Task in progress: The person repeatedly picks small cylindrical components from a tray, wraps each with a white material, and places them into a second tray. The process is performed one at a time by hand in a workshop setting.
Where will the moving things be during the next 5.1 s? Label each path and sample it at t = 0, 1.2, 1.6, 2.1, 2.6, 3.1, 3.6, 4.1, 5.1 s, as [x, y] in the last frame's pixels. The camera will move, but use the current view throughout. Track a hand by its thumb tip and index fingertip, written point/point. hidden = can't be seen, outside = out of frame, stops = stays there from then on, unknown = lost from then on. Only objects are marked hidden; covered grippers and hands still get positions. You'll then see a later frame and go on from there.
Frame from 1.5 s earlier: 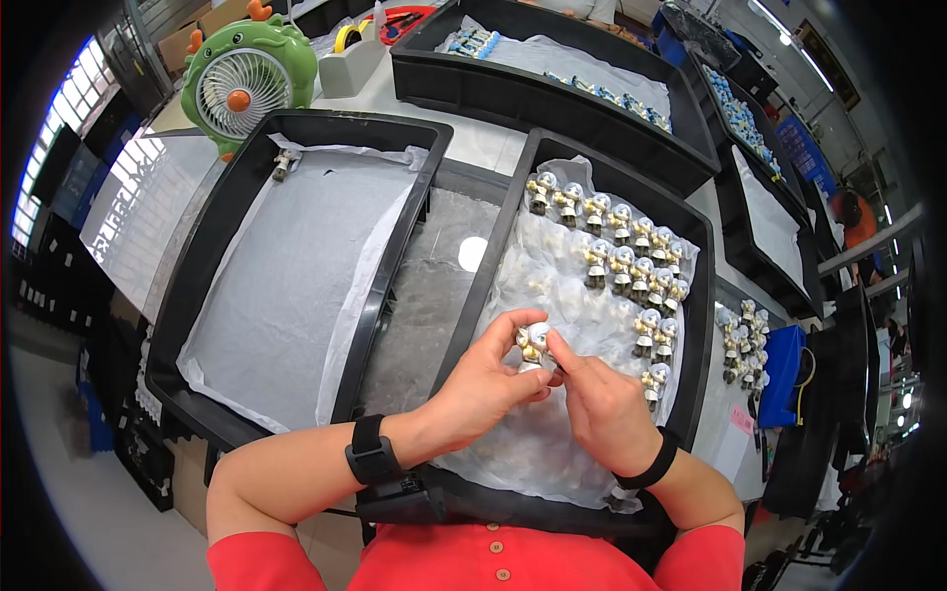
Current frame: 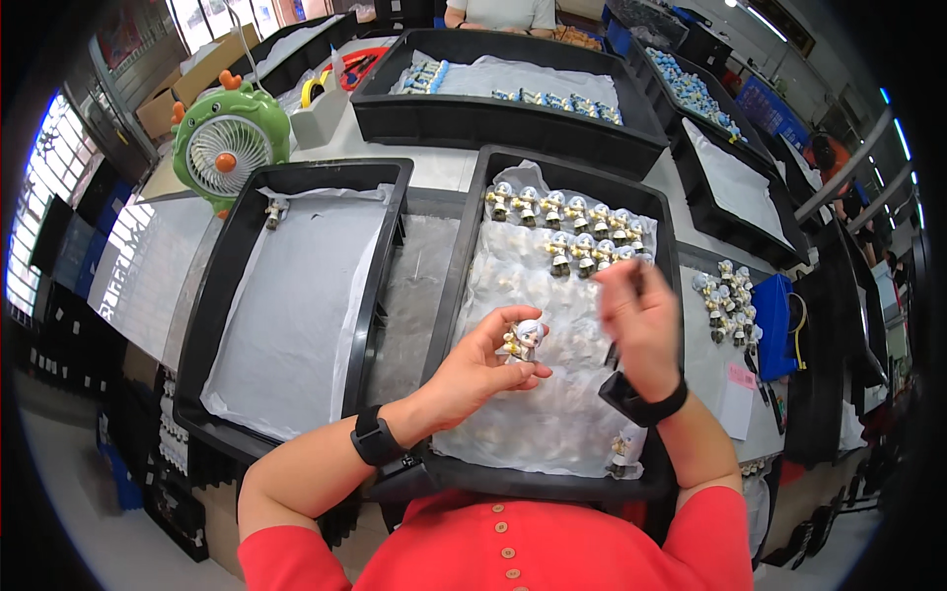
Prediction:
white and gold figurine: [521, 343] [503, 322] [505, 323] [503, 318] [509, 335] [511, 328] stops
black utility knife: [638, 281] [692, 338] stops
left hand: [536, 367]/[538, 312] [482, 301]/[507, 274] [483, 301]/[513, 279] [479, 301]/[498, 276] [481, 303]/[521, 305] [491, 308]/[528, 306] [485, 305]/[523, 303] [485, 304]/[523, 302] [509, 317]/[517, 303]
right hand: [610, 273]/[600, 280] [522, 360]/[539, 249] [511, 365]/[525, 259] [511, 361]/[520, 254] [512, 371]/[510, 277] [511, 369]/[527, 260] [506, 373]/[522, 255] [508, 373]/[519, 257] [508, 374]/[504, 286]

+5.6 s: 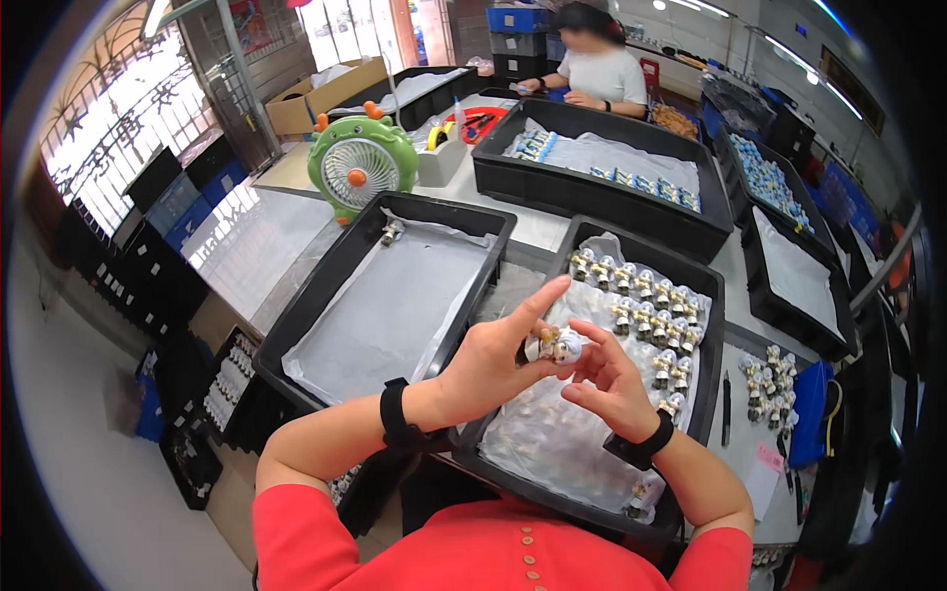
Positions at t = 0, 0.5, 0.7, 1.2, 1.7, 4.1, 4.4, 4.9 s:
white and gold figurine: [555, 346] [413, 232] [411, 235] [401, 241] [411, 232] stops
blue disposable face mask: hidden hidden hidden hidden hidden [581, 497] [552, 585] [584, 541]
left hand: [556, 367]/[561, 278] [415, 240]/[409, 229] [409, 235]/[402, 230] [399, 246]/[392, 239] [411, 233]/[403, 225] [545, 467]/[508, 322] [541, 521]/[544, 449] [585, 550]/[597, 485]
right hand: [567, 392]/[572, 329] [578, 373]/[575, 346] [589, 370]/[589, 346] [586, 377]/[583, 359] [588, 375]/[586, 359] [641, 514]/[645, 504] [635, 531]/[628, 489] [612, 543]/[621, 538]

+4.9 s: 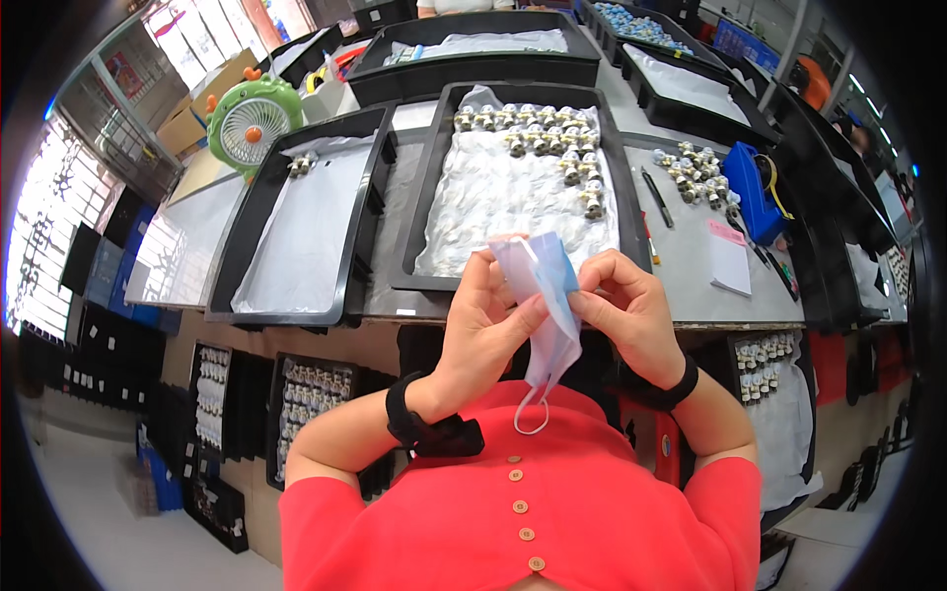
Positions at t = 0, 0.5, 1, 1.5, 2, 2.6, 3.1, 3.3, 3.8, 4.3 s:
blue disposable face mask: [545, 306] [623, 367] [592, 396] [588, 366] [594, 362] [600, 368] [821, 376] [820, 404] [788, 419] [797, 293]
left hand: [546, 306]/[522, 237] [619, 364]/[629, 309] [607, 376]/[616, 354] [577, 350]/[580, 346] [586, 343]/[588, 340] [567, 356]/[569, 350] [563, 355]/[569, 348] [568, 359]/[574, 351] [672, 453]/[701, 440] [674, 547]/[659, 574]
right hand: [576, 300]/[584, 294] [639, 341]/[651, 331] [614, 373]/[617, 364] [591, 373]/[598, 366] [604, 367]/[605, 358] [609, 375]/[607, 372] [766, 383]/[763, 377] [783, 414]/[782, 408] [764, 444]/[765, 444] [810, 318]/[812, 306]

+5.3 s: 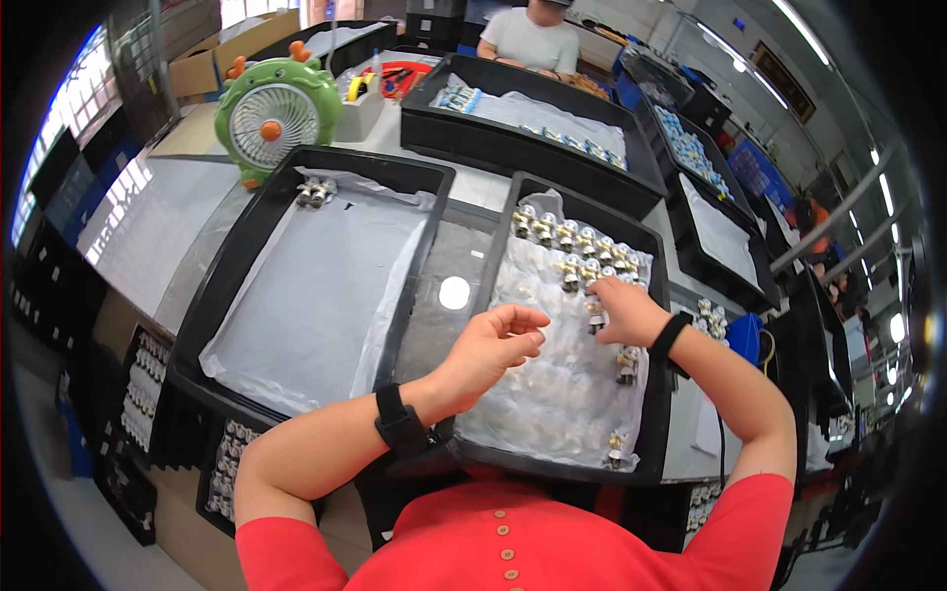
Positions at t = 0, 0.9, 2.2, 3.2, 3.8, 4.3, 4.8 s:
white and gold figurine: [598, 312] [525, 305] [522, 302] [523, 300] [534, 313] [534, 307] [530, 305]
left hand: [542, 337]/[545, 318] [526, 324]/[512, 277] [506, 293]/[504, 275] [511, 297]/[502, 276] [520, 303]/[527, 278] [532, 310]/[537, 280] [519, 294]/[536, 286]
right hand: [598, 336]/[590, 291] [524, 339]/[535, 258] [520, 341]/[525, 274] [521, 341]/[524, 269] [524, 337]/[546, 293] [522, 340]/[537, 278] [519, 350]/[525, 281]

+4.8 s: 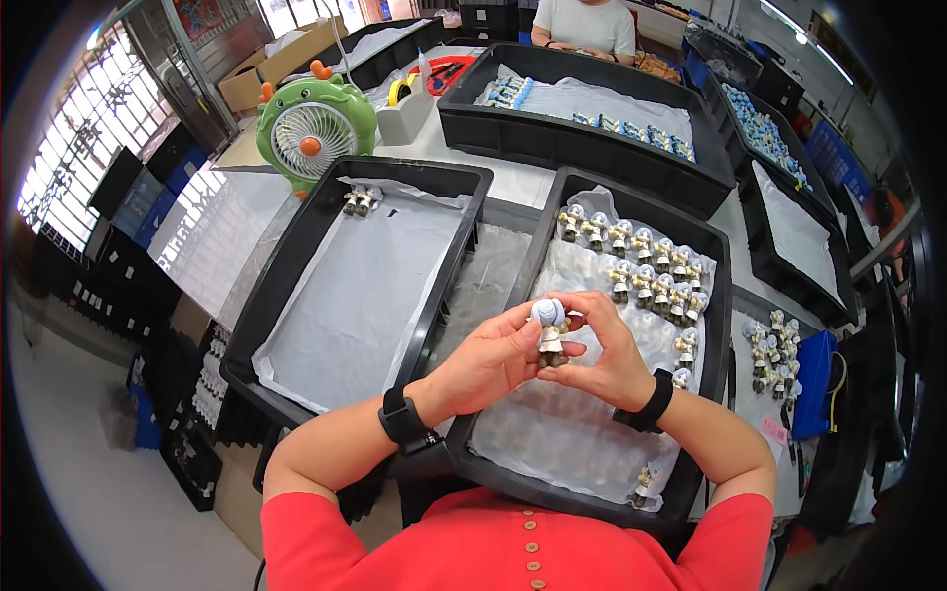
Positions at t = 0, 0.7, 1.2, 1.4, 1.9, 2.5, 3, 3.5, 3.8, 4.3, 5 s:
white and gold figurine: [549, 331] [544, 320] [545, 319] [544, 317] [418, 196] [388, 200] stops
white and gold figurine: [621, 281] [621, 281] [621, 281] [621, 281] [621, 281] [621, 281] [621, 281] [621, 276] [578, 282] [564, 323] [563, 326]
left hand: [539, 317]/[571, 303] [530, 310]/[555, 286] [528, 309]/[556, 287] [527, 307]/[551, 283] [425, 210]/[427, 185] [384, 200]/[381, 195] [385, 200]/[379, 193] [507, 247]/[516, 218] [576, 317]/[562, 273] [548, 325]/[547, 310] [543, 321]/[555, 302]
right hand: [547, 373]/[555, 299] [556, 360]/[577, 334] [557, 355]/[575, 329] [556, 358]/[571, 338] [578, 338]/[583, 327] [587, 321]/[588, 313] [640, 272]/[644, 257] [623, 303]/[619, 254] [582, 332]/[595, 259] [564, 359]/[585, 289] [556, 366]/[570, 288]

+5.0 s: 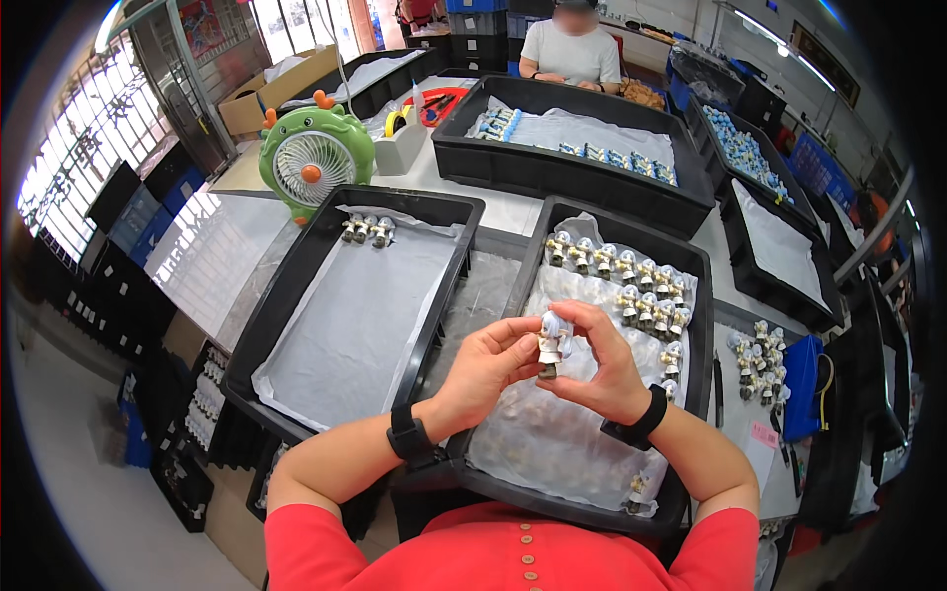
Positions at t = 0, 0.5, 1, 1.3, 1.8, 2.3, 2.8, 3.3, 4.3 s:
white and gold figurine: [552, 343] [549, 348] [547, 348] [545, 351] [541, 347] [533, 342] [540, 358] stops
right hand: [547, 381]/[556, 307] [544, 386]/[555, 315] [543, 396]/[553, 312] [545, 397]/[550, 314] [542, 391]/[551, 316] [537, 382]/[553, 314] [533, 396]/[549, 329] [555, 371]/[561, 318] [558, 363]/[563, 311]

